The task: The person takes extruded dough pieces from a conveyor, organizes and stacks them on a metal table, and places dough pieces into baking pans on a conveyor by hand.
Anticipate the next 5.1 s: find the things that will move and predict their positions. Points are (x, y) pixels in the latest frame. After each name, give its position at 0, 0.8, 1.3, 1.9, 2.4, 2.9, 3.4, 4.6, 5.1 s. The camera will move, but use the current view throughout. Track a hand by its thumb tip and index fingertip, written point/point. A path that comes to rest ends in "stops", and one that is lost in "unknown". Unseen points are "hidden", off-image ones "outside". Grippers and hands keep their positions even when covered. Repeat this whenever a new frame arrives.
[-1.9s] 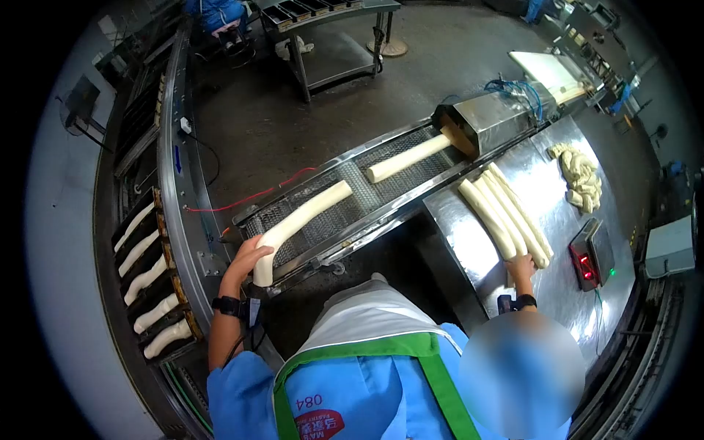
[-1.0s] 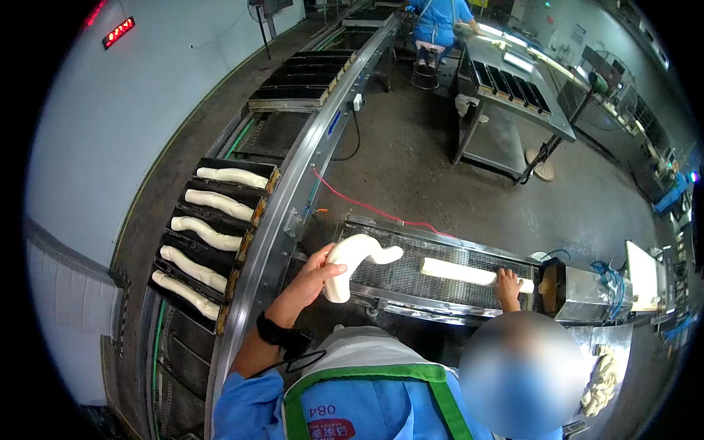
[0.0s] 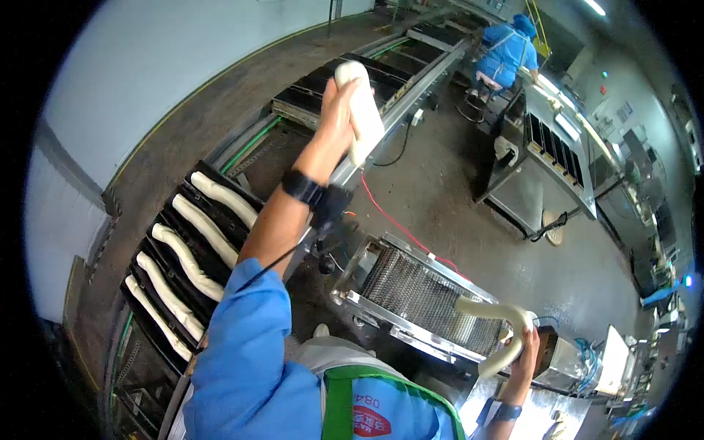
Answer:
long dough log: (361, 108) (309, 126) (309, 126) (289, 136) (282, 129) (166, 250) stops
long dough log: (515, 319) (442, 132) (323, 105) stops
long dough log: (513, 332) (513, 332) (513, 332) (489, 291) (444, 113) (271, 113) stops
long dough log: hidden hidden hidden hidden hidden hidden (522, 390) (293, 147) (279, 203)
long dough log: hidden hidden hidden hidden hidden hidden (534, 395) (276, 124) (262, 167)
left hand: (359, 79)/(357, 75) (297, 139)/(295, 137) (309, 153)/(304, 147) (301, 161)/(296, 154) (306, 177)/(300, 168) (279, 153)/(274, 146) (300, 191)/(288, 185) (235, 292)/(230, 284) (224, 228)/(224, 214)
right hand: (528, 326)/(522, 318) (477, 151)/(469, 141) (424, 126)/(425, 112) (457, 267)/(463, 252) (481, 89)/(485, 86) (430, 252)/(440, 234) (498, 433)/(513, 428) (333, 158)/(334, 138) (447, 289)/(447, 267)

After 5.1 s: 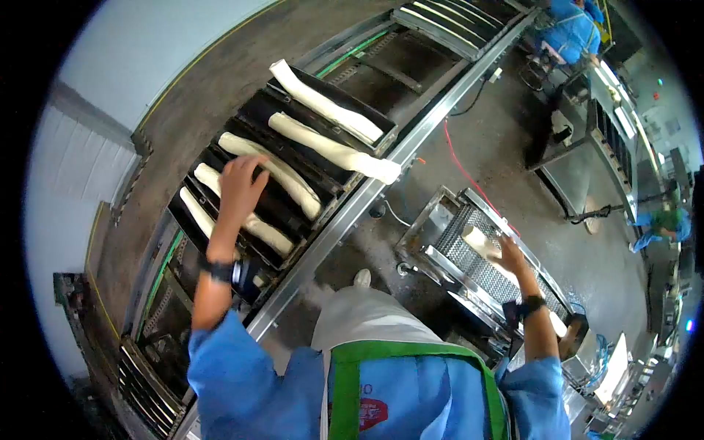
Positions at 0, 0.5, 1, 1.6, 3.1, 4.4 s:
long dough log: (330, 147) (311, 181) (273, 194) (257, 248) (257, 248) hidden
long dough log: (324, 104) (324, 104) (324, 104) (273, 187) (174, 272) hidden
long dough log: (492, 255) (478, 223) (534, 198) (602, 250) (527, 361) (538, 383)
long dough log: hidden (542, 272) (542, 272) (542, 272) (503, 217) (540, 362)
left hand: (266, 173)/(265, 159) (257, 154)/(264, 142) (234, 178)/(236, 165) (270, 187)/(265, 181) (452, 191)/(467, 175) (543, 316)/(554, 309)
right hand: (491, 258)/(495, 235) (492, 252)/(498, 235) (540, 213)/(533, 204) (611, 253)/(603, 242) (498, 376)/(508, 378) (516, 390)/(527, 389)

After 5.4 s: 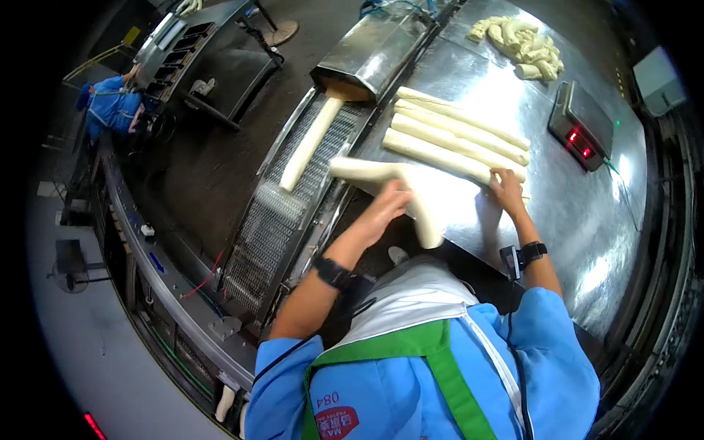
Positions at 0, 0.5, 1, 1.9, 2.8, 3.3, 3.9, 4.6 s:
long dough log: (449, 158) (457, 164) (457, 164) (457, 164) (431, 176) (142, 360) (202, 371) (228, 394)
long dough log: (401, 179) (445, 168) (441, 209) (441, 209) (424, 188) (166, 431) (225, 436) (225, 436)
long dough log: (311, 143) (311, 143) (281, 243) (186, 348) (203, 395) (218, 413) (225, 419) outside
long dough log: hidden hidden hidden (371, 149) (371, 149) (371, 149) (371, 149) (216, 294)
left hand: (407, 192)/(401, 183) (414, 149)/(399, 139) (287, 257)/(274, 246) (188, 322)/(190, 302) (216, 373)/(216, 373) (234, 385)/(227, 379) (244, 393)/(236, 398) (230, 381)/(229, 378)
right hand: (495, 187)/(497, 171) (479, 192)/(469, 170) (499, 231)/(502, 215) (503, 202)/(511, 178) (461, 180)/(457, 167) (128, 373)/(122, 341) (261, 266)/(249, 266) (201, 329)/(201, 321)

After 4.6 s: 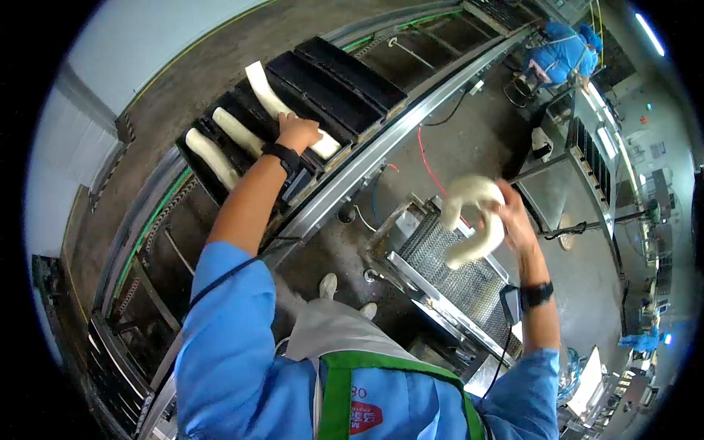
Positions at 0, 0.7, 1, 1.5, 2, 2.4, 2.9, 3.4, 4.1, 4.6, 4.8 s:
long dough log: (284, 113) (260, 113) (228, 119) (186, 161) (168, 199) (193, 226) (169, 261) hidden hidden hidden hidden
long dough log: (484, 203) (325, 72) (325, 72) (325, 72) (325, 72) (325, 72) (325, 72) hidden hidden hidden hidden
long dough log: hidden (518, 272) (523, 264) (538, 253) (310, 57) (237, 162) (237, 162) hidden hidden hidden hidden
long dough log: hidden hidden hidden hidden hidden hidden hidden (554, 249) (554, 249) (527, 210) (512, 198)
left hand: (314, 132)/(313, 126) (313, 157)/(306, 147) (271, 156)/(264, 157) (238, 203)/(232, 199) (236, 244)/(232, 244) (171, 185)/(171, 182) (151, 218)/(141, 202) (345, 119)/(352, 111) (530, 224)/(529, 220) (496, 187)/(511, 175) (479, 169)/(495, 160)
right hand: (488, 205)/(483, 191) (458, 153)/(457, 137) (497, 282)/(508, 260) (525, 246)/(531, 222) (346, 70)/(350, 35) (329, 198)/(317, 189) (355, 207)/(348, 194) (484, 159)/(473, 160) (597, 314)/(598, 298) (621, 329)/(630, 314) (602, 305)/(599, 289)

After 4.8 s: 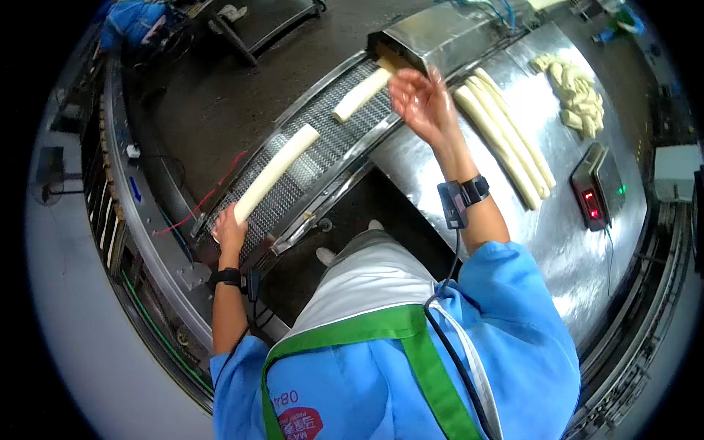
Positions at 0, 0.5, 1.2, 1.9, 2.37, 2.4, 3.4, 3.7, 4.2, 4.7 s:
long dough log: (274, 173) (241, 233) (380, 152) (500, 160) (504, 171) (504, 171) (504, 171) (504, 171) (524, 230) (364, 357)
long dough log: (363, 93) (339, 133) (478, 98) (496, 143) (496, 143) (496, 143) (496, 143) (496, 143) (531, 190) (397, 210)
long dough log: hidden hidden hidden (427, 117) (427, 117) (427, 117) (431, 244) (312, 356) (214, 395) (223, 395)
left hand: (243, 225)/(232, 204) (224, 284)/(216, 277) (386, 177)/(384, 146) (445, 168)/(442, 157) (417, 176)/(414, 157) (416, 170)/(412, 148) (420, 249)/(425, 233) (296, 349)/(275, 314) (212, 362)/(213, 356) (224, 372)/(223, 367)
right hand: (436, 69)/(402, 75) (308, 173)/(294, 154) (507, 116)/(510, 96) (524, 205)/(527, 189) (524, 213)/(531, 203) (526, 212)/(532, 202) (535, 253)/(542, 231) (536, 257)/(544, 235) (506, 258)/(510, 229) (401, 320)/(380, 258)

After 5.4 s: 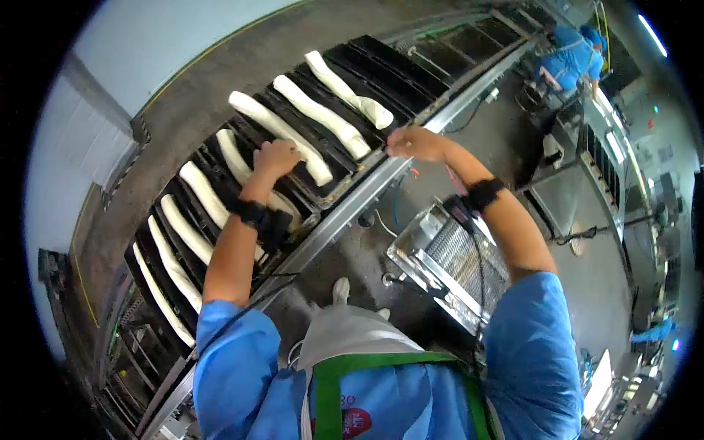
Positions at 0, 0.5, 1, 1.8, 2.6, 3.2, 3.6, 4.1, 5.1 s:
long dough log: (348, 92) (348, 92) (348, 92) (246, 162) (268, 163) (253, 202) (253, 202) (253, 202) hidden
long dough log: (282, 133) (274, 150) (223, 201) (200, 226) (200, 226) (209, 244) (201, 258) (200, 259) hidden
long dough log: (536, 319) (536, 297) (544, 292) (287, 161) (287, 161) (287, 161) (287, 161) (287, 161) hidden
long dough log: hidden hidden hidden hidden (541, 320) (398, 96) (317, 137) (317, 137) hidden
left hand: (300, 154)/(291, 150) (281, 157)/(277, 158) (242, 184)/(240, 172) (293, 210)/(284, 205) (318, 200)/(311, 196) (203, 207)/(197, 202) (184, 226)/(174, 221) (178, 218)/(173, 208) (395, 223)/(404, 215)
right hand: (390, 154)/(392, 150) (523, 288)/(527, 270) (557, 278)/(567, 260) (442, 232)/(440, 217) (540, 296)/(548, 283) (458, 113)/(464, 109) (412, 178)/(411, 171) (460, 207)/(457, 207) (472, 277)/(480, 266)

